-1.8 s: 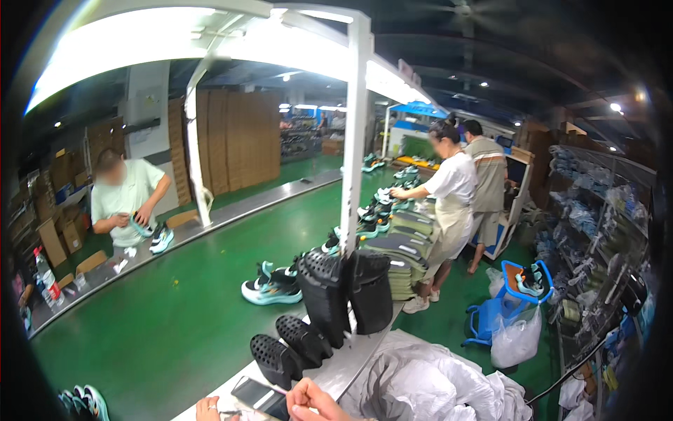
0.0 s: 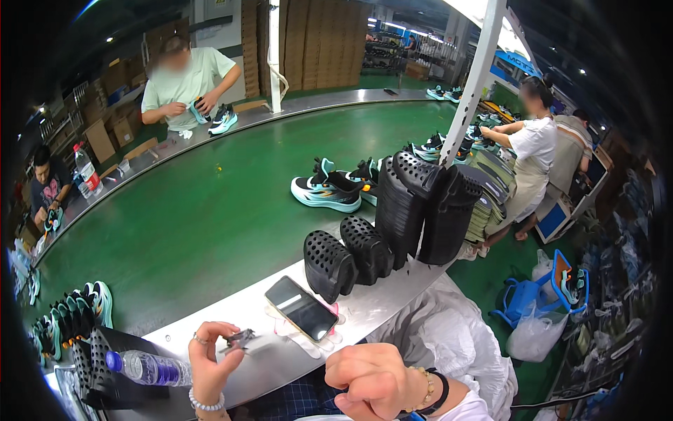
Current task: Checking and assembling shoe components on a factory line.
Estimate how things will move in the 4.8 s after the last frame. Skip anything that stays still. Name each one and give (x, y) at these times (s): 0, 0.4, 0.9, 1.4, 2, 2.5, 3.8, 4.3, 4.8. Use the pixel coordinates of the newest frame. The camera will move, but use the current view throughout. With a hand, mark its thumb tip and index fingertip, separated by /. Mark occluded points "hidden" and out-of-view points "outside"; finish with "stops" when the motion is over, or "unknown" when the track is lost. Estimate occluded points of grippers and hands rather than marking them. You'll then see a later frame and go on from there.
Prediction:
keychain with nail clipper and card tag: (238, 341) outside outside outside (275, 420) (280, 419) (272, 413) (277, 404) (248, 372)
left hand: (241, 350)/(227, 334) outside/(249, 414) outside outside outside outside outside outside/(275, 417) (281, 377)/(270, 361)
right hand: (326, 392)/(345, 386) (321, 404)/(345, 398) (326, 418)/(353, 405) (324, 412)/(371, 405) (322, 405)/(365, 403) (322, 405)/(367, 402) (322, 402)/(350, 398) (321, 401)/(344, 392) (310, 352)/(308, 341)

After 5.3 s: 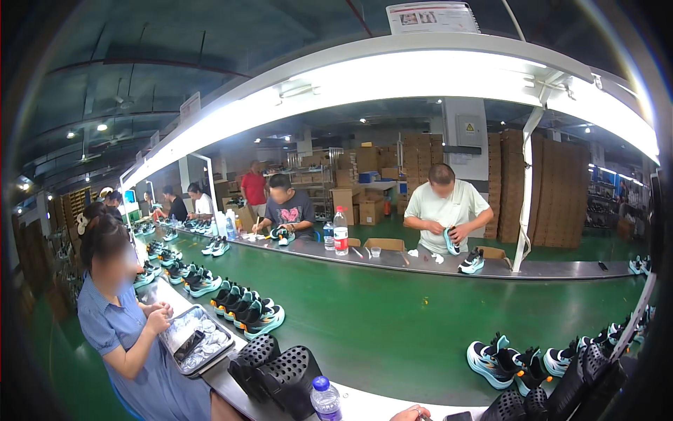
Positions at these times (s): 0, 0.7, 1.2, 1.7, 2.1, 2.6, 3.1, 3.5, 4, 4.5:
left hand: outside/(427, 420) outside outside outside outside outside outside outside outside outside

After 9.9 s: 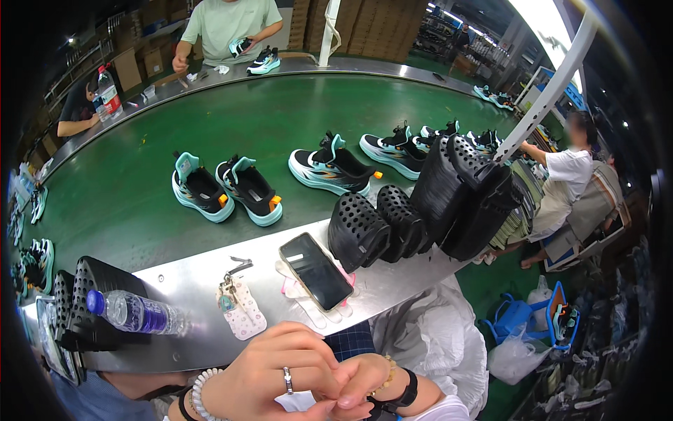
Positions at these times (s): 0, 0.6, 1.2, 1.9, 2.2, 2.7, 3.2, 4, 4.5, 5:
black and mint sneaker: (202, 191) (202, 191) (202, 191) (202, 191) (202, 191) (202, 191) (202, 191) (202, 191) (202, 191) (151, 194)
left hand: (331, 401)/(337, 397) (326, 398)/(328, 395) (336, 400)/(331, 399) (324, 402)/(332, 399) (318, 398)/(326, 398) (314, 407)/(311, 402) (323, 408)/(321, 400) (333, 391)/(324, 388) (284, 365)/(286, 347) (179, 207)/(173, 208)
right hand: (330, 402)/(366, 409) (322, 395)/(358, 404) (326, 399)/(357, 407) (325, 401)/(362, 399) (324, 403)/(344, 399) (328, 400)/(360, 376) (336, 402)/(364, 375) (344, 370)/(342, 363) (357, 356)/(362, 346) (439, 343)/(432, 342)

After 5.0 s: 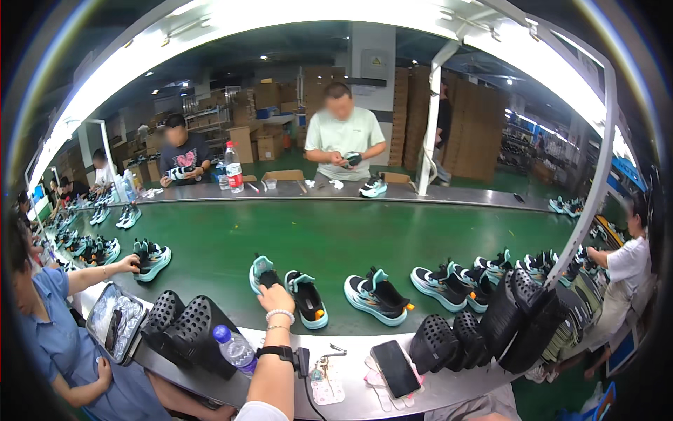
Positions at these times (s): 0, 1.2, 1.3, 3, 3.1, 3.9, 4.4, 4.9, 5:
black and mint sneaker: (264, 276) (326, 295) (325, 294) (291, 293) (294, 293) (269, 289) stops
black and mint sneaker: (306, 300) (363, 294) (362, 294) hidden hidden (328, 288) (326, 296) stops
black perforated shoe insert: (468, 328) (469, 327) (468, 326) hidden hidden (465, 328) (469, 304) (333, 297) (331, 298)
left hand: (283, 293)/(276, 291) (360, 328)/(351, 322) (356, 328)/(348, 322) (339, 322)/(330, 312) (332, 308)/(321, 297) (351, 314)/(337, 308) (344, 326)/(337, 315) (338, 319)/(336, 313) (338, 321)/(335, 314)
right hand: outside (440, 347)/(463, 349) (440, 347)/(462, 349) (324, 300)/(328, 293) (352, 302)/(353, 290) (466, 342)/(481, 327) (458, 331)/(476, 311) (331, 302)/(341, 294) (332, 303)/(339, 296)

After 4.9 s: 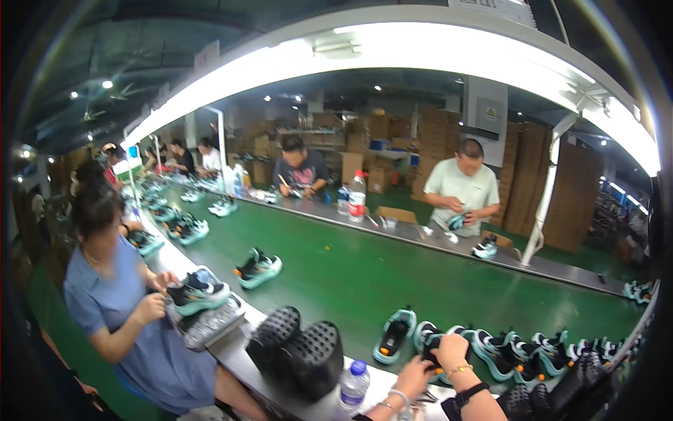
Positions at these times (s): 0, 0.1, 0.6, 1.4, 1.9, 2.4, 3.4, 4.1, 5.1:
black and mint sneaker: (429, 341) (427, 345) (424, 341) (408, 337) stops
black and mint sneaker: (460, 336) (460, 336) (460, 336) (463, 352) (455, 355) (450, 347) (436, 342) stops
black and mint sneaker: (494, 355) (494, 355) (494, 355) (494, 355) (494, 355) (494, 355) (483, 349) (473, 353) (466, 346)
black perforated shoe insert: (540, 398) (540, 398) (540, 398) (538, 398) (491, 366) (452, 348) hidden hidden hidden
black perforated shoe insert: hidden hidden hidden hidden (540, 397) (540, 397) (539, 401) (474, 347) (459, 344)
left hand: (433, 370)/(431, 364) (431, 371)/(429, 364) (419, 364)/(416, 351) (457, 374)/(459, 366) (445, 377)/(446, 368) (445, 379)/(444, 370) (478, 369)/(474, 361) (457, 371)/(459, 367) (454, 374)/(450, 366)
right hand: (430, 353)/(442, 347) (428, 353)/(436, 348) (418, 350)/(426, 345) (504, 410)/(517, 412) (486, 373)/(501, 376) (448, 347)/(452, 348) (530, 412)/(548, 401) (468, 356)/(482, 353) (457, 346)/(457, 346)

